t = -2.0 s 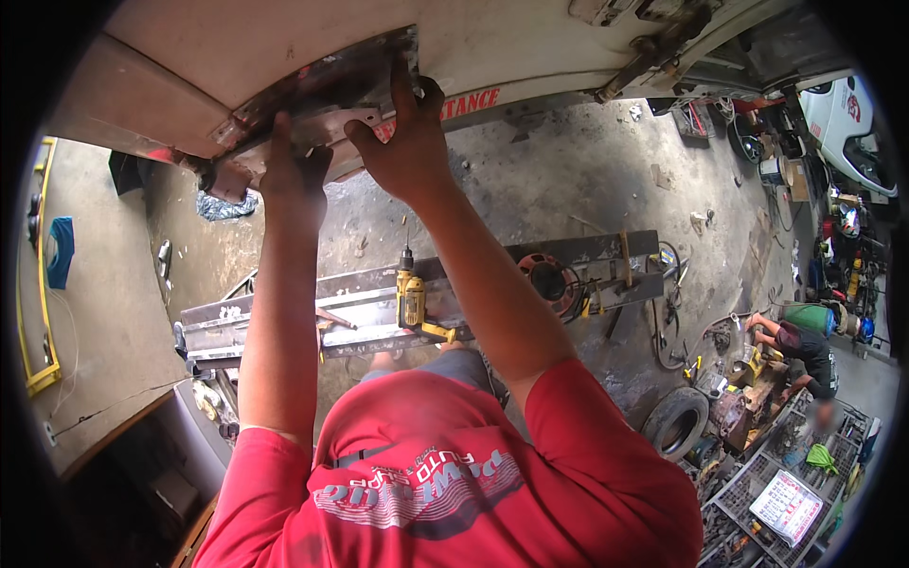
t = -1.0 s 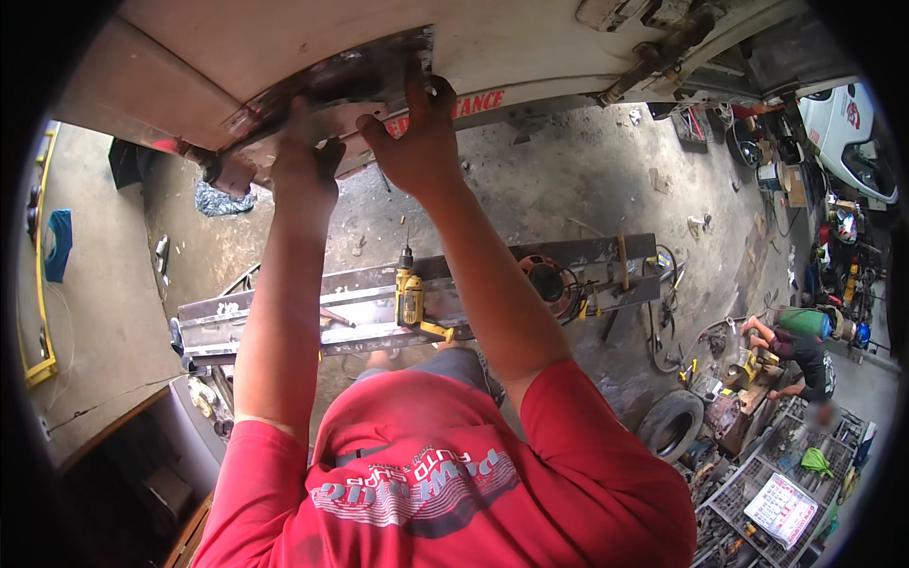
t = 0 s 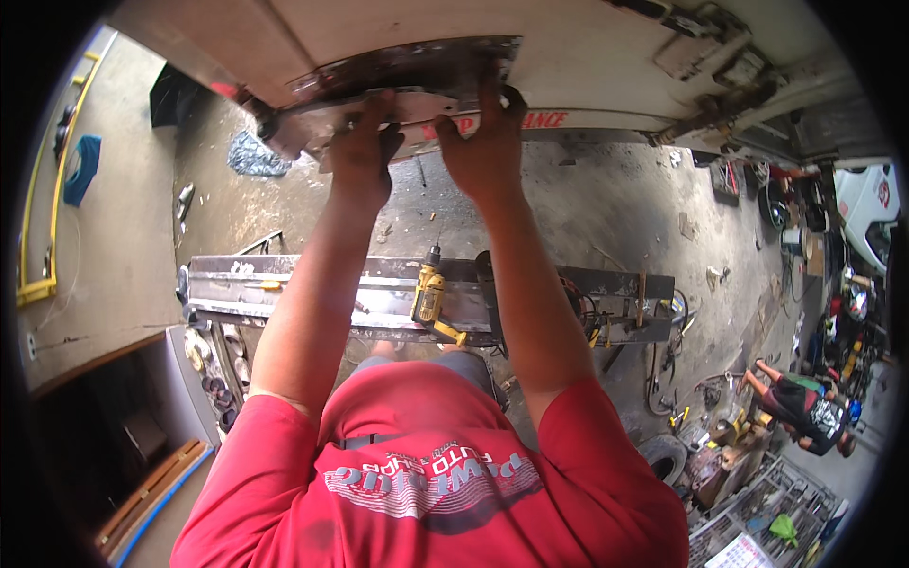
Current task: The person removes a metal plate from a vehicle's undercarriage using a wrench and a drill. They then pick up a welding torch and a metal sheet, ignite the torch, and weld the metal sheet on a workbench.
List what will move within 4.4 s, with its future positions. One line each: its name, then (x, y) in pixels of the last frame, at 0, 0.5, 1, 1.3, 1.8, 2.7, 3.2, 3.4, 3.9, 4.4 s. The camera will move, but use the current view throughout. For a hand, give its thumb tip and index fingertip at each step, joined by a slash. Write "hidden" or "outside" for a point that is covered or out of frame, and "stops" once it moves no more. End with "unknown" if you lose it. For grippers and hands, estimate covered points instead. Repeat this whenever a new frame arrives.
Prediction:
rectangular sheet metal plate: (409, 68) (404, 70) (409, 66) (379, 66) (413, 72) (440, 66) (438, 65) (442, 65) (424, 55) (426, 54)
left hand: (386, 102)/(377, 97) (383, 93)/(374, 106) (379, 92)/(375, 100) (340, 93)/(360, 94) (344, 78)/(373, 77) (361, 72)/(364, 80) (350, 70)/(365, 81) (352, 69)/(371, 82) (343, 71)/(348, 76) (334, 77)/(357, 81)
right hand: (442, 124)/(502, 61) (454, 107)/(498, 62) (448, 105)/(495, 63) (452, 97)/(489, 61) (407, 138)/(461, 111) (441, 136)/(477, 118) (474, 110)/(482, 99) (477, 109)/(483, 99) (467, 105)/(478, 96) (475, 98)/(481, 96)

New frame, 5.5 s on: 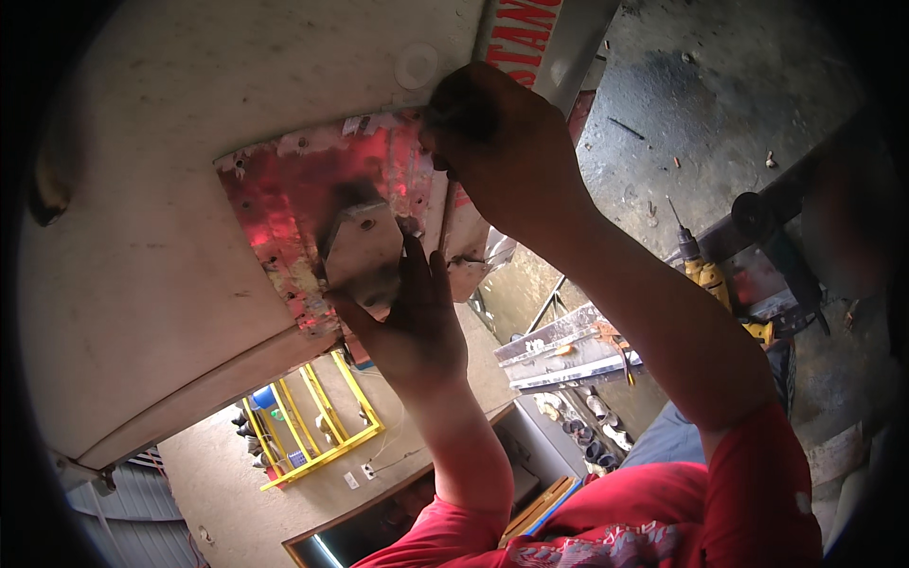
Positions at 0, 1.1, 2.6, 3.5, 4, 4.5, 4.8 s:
rectangular sheet metal plate: (327, 206) (338, 205) (339, 209) (322, 284) (646, 342) (622, 353) (640, 375)
left hand: (327, 300)/(367, 244) (332, 298)/(363, 248) (339, 264)/(390, 232) (370, 283)/(409, 247) (514, 332)/(509, 281) (681, 442)/(677, 420) (678, 453)/(671, 445)
right hand: (440, 129)/(447, 110) (432, 121)/(447, 111) (833, 324)/(838, 313) (465, 107)/(460, 73) (734, 280)/(737, 262) (670, 294)/(674, 270) (685, 343)/(681, 316)

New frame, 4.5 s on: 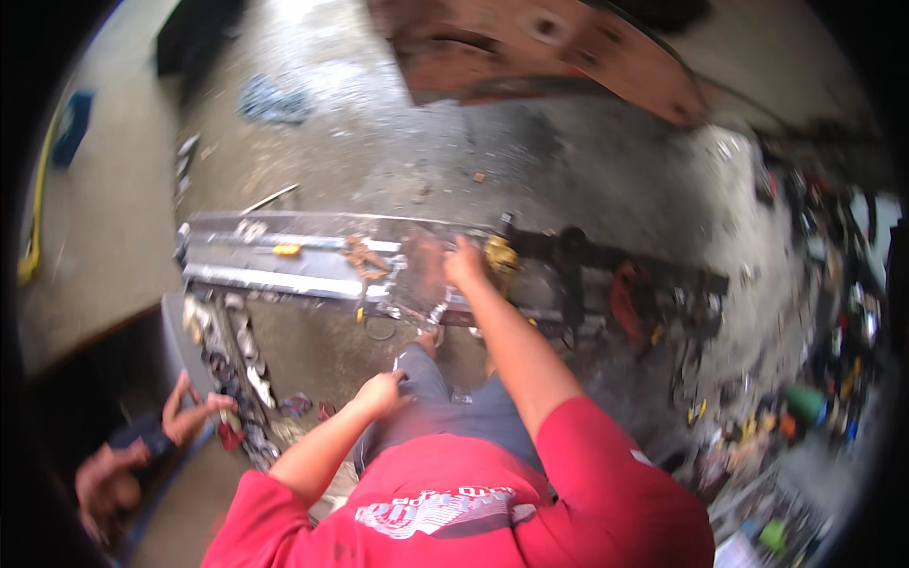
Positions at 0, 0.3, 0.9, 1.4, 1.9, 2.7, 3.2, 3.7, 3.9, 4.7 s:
rectangular sheet metal plate: (423, 274) (439, 275) stops
handful of blind rivets: hidden hidden hidden hidden hidden (676, 295) (676, 295) (675, 295) (673, 297) (687, 321)
left hand: (412, 401)/(403, 378) (405, 412)/(394, 403) (556, 458)/(550, 449) (612, 458)/(606, 454) (708, 384)/(699, 382) (668, 299)/(667, 292) (664, 296)/(664, 292) (667, 294)/(665, 288) (665, 294)/(662, 289) (665, 302)/(663, 297)
right hand: (446, 256)/(457, 240) (448, 303)/(452, 278) (581, 485)/(579, 477) (615, 517)/(604, 512) (691, 454)/(682, 456) (682, 304)/(683, 301) (679, 302)/(678, 301) (677, 300)/(675, 299) (677, 300)/(677, 299) (684, 324)/(682, 323)

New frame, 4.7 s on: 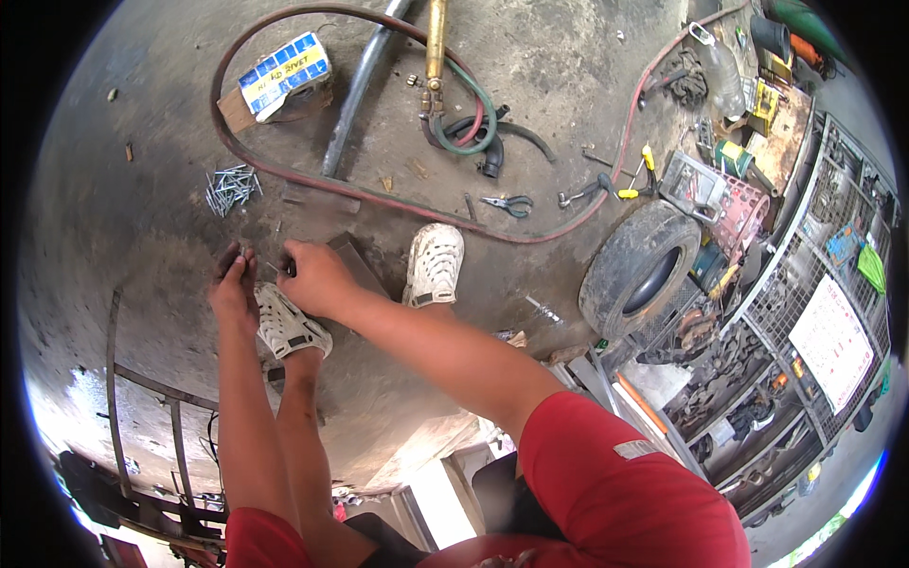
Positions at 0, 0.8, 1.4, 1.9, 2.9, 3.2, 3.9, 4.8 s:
rectangular sheet metal plate: (211, 559) (211, 559) (211, 559) (211, 559) (211, 558) (215, 567) outside hidden
handful of blind rivets: (276, 267) (425, 453) hidden hidden hidden hidden hidden hidden
left hand: (240, 259)/(236, 246) (377, 461)/(386, 440) outside outside (227, 536)/(233, 529) (228, 543)/(235, 541) outside unknown
right hand: (282, 278)/(289, 264) (428, 457)/(420, 433) (520, 435)/(511, 415) outside outside outside outside unknown

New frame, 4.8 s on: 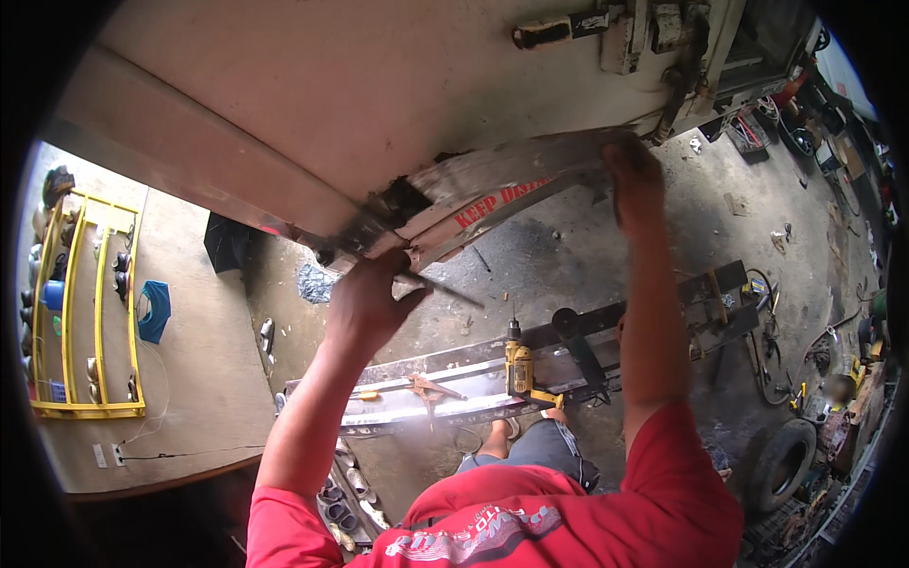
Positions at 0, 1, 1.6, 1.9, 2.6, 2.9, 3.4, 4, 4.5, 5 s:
rectangular sheet metal plate: (504, 170) (435, 174) (436, 182) (439, 175) (448, 160) (439, 158) (426, 152) (416, 157) (431, 157) (429, 157)
handful of blind rivets: hidden hidden hidden hidden hidden (503, 163) (487, 122) stops
left hand: (425, 289)/(405, 259) (413, 234)/(410, 187) (421, 216)/(406, 180) (433, 216)/(404, 166) (424, 210)/(420, 157) (427, 216)/(418, 155) (430, 217)/(415, 154) (406, 224)/(396, 162) (412, 230)/(411, 166) (413, 229)/(412, 165)
right hand: (607, 149)/(604, 144) (480, 156)/(494, 148) (487, 186)/(488, 192) (492, 177)/(494, 182) (505, 191)/(502, 185) (516, 167)/(513, 163) (484, 129)/(492, 127) (480, 133)/(494, 130) stops

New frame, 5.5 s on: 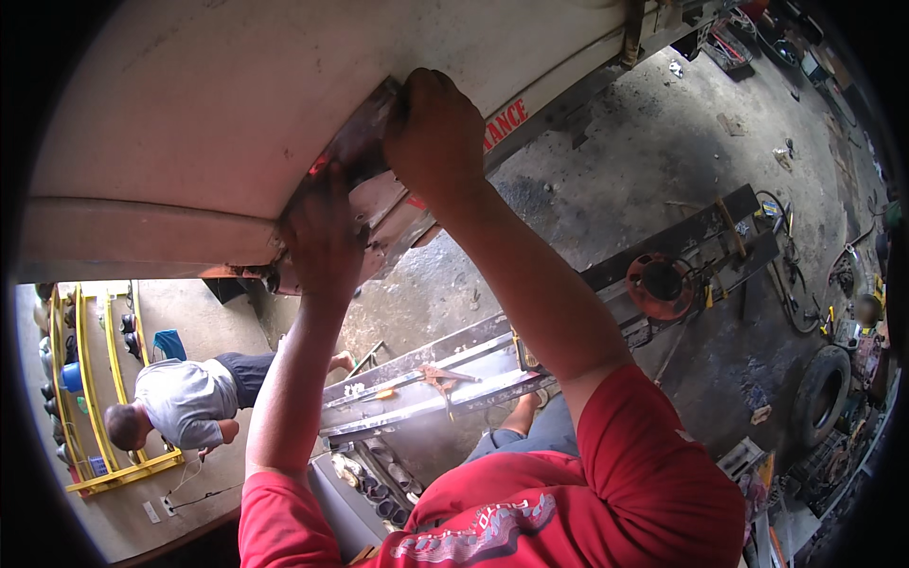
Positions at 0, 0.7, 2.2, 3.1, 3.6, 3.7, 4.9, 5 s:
left hand: (364, 227)/(338, 162) (365, 223)/(336, 160) (360, 212)/(335, 153) (365, 218)/(339, 154) (362, 221)/(337, 157) (362, 220)/(336, 157) (368, 267)/(349, 195) (369, 265)/(349, 194)
right hand: (402, 99)/(410, 98) (392, 98)/(407, 97) (427, 160)/(427, 145) (428, 117)/(440, 116) (429, 131)/(440, 126) (429, 132)/(442, 124) (364, 253)/(362, 219) (367, 251)/(362, 220)

